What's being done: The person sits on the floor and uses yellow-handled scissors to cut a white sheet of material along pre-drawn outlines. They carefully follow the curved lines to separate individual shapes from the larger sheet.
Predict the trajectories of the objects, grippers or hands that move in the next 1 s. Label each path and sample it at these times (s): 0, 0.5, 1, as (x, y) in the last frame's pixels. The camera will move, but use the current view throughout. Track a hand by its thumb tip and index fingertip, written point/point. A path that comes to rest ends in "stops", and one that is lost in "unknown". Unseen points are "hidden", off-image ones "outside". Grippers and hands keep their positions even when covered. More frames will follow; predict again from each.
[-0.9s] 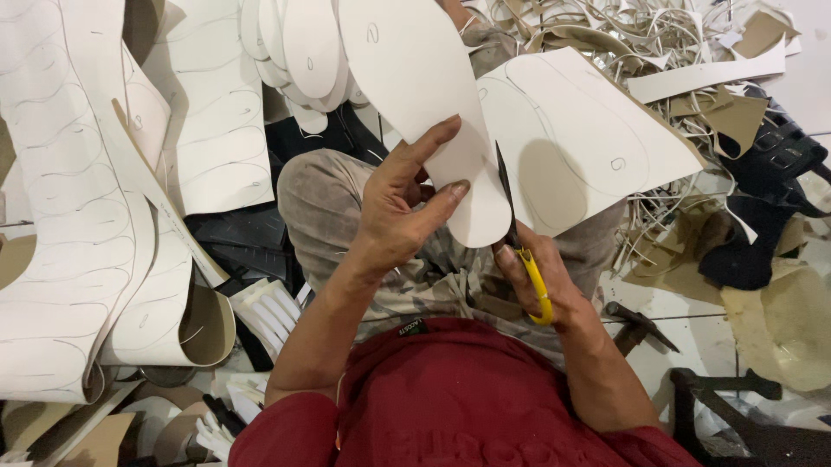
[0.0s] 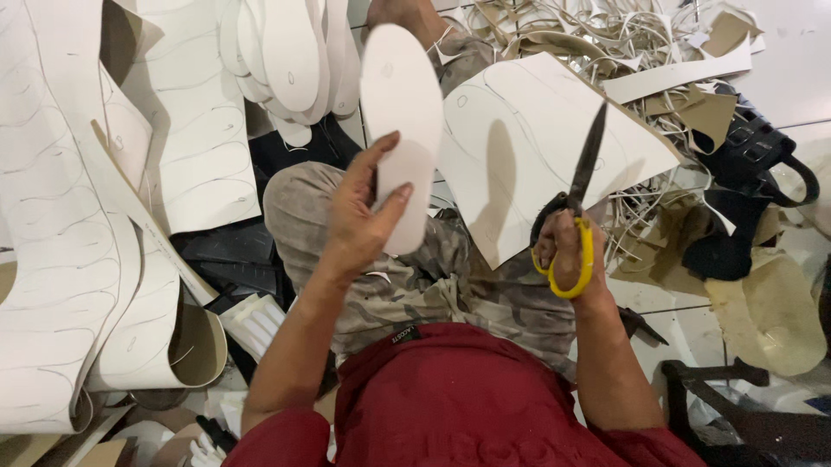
white insole cutout: (401, 132) (295, 54) (295, 54)
left hand: (411, 191)/(394, 135) (285, 124)/(243, 94) (323, 171)/(313, 155)
right hand: (560, 212)/(541, 233) (589, 206)/(562, 230) (577, 208)/(547, 232)

